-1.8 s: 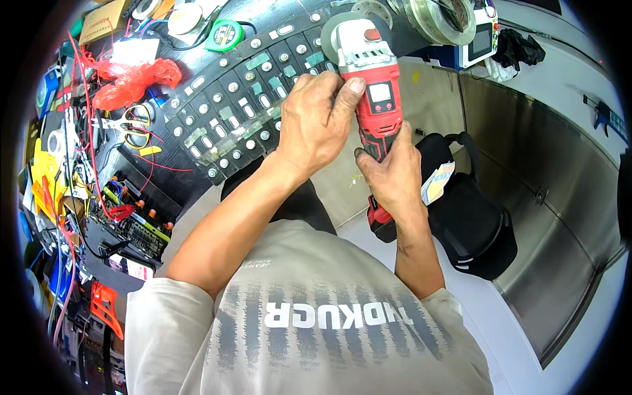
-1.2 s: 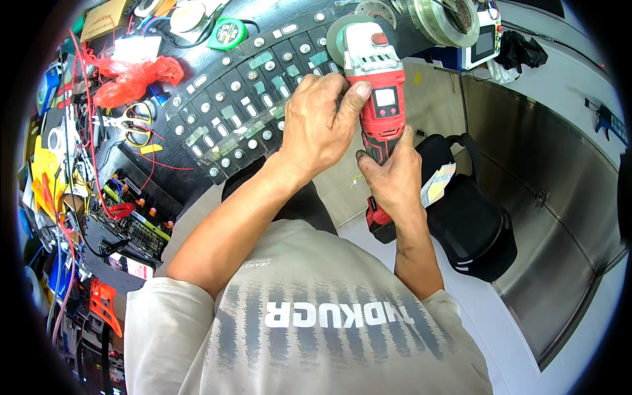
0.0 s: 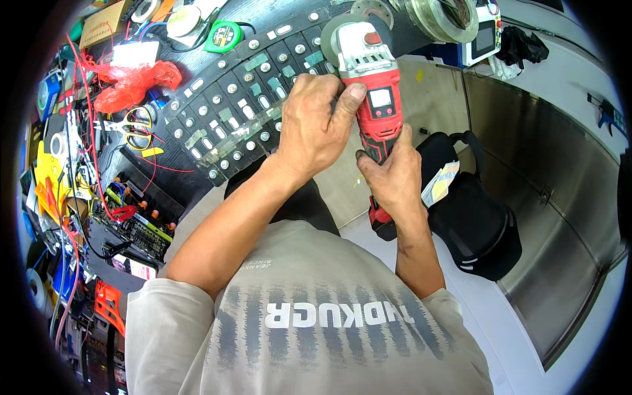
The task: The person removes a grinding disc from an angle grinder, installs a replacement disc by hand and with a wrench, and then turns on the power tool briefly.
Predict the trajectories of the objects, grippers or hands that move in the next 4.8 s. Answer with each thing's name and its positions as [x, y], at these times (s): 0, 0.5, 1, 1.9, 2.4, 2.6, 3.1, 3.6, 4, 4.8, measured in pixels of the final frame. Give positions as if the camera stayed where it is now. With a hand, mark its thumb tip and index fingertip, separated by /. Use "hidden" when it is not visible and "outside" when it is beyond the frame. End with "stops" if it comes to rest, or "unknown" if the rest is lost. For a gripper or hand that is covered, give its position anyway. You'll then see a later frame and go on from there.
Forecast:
red cordless angle grinder: [376, 94] [375, 94] [377, 95] [376, 95] [372, 95] [371, 94] [372, 95] [371, 94] [371, 94] [381, 114]
left hand: [364, 89]/[341, 100] [365, 89]/[342, 101] [365, 90]/[344, 99] [366, 91]/[341, 105] [359, 90]/[340, 102] [361, 90]/[339, 104] [361, 90]/[340, 102] [360, 90]/[338, 102] [360, 89]/[340, 102] [396, 127]/[355, 107]
right hand: [362, 157]/[386, 133] [363, 158]/[387, 135] [364, 155]/[389, 136] [364, 156]/[389, 132] [363, 158]/[388, 134] [364, 157]/[387, 136] [363, 157]/[388, 134] [363, 158]/[388, 130] [362, 158]/[386, 132] [352, 174]/[379, 141]

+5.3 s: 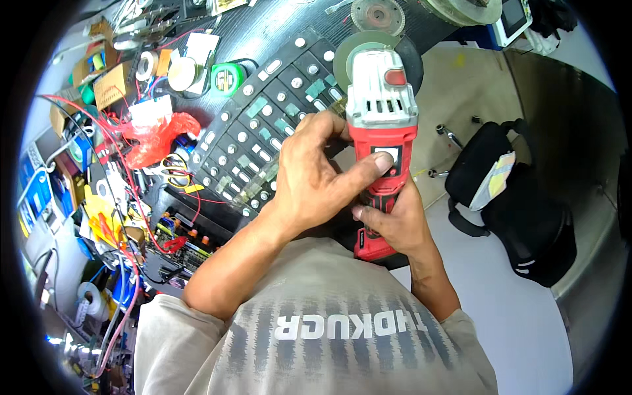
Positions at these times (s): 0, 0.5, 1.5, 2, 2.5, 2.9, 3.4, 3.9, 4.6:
red cordless angle grinder: [382, 146] [378, 145] [391, 132] [389, 129] [386, 130] stops
left hand: [376, 161]/[350, 141] [375, 147]/[350, 129] [372, 140]/[349, 133] [367, 135]/[347, 129] [364, 135]/[344, 130] stops
right hand: [358, 210]/[370, 161] [359, 201]/[377, 160] [372, 192]/[388, 154] [371, 189]/[388, 151] [371, 188]/[388, 154] stops

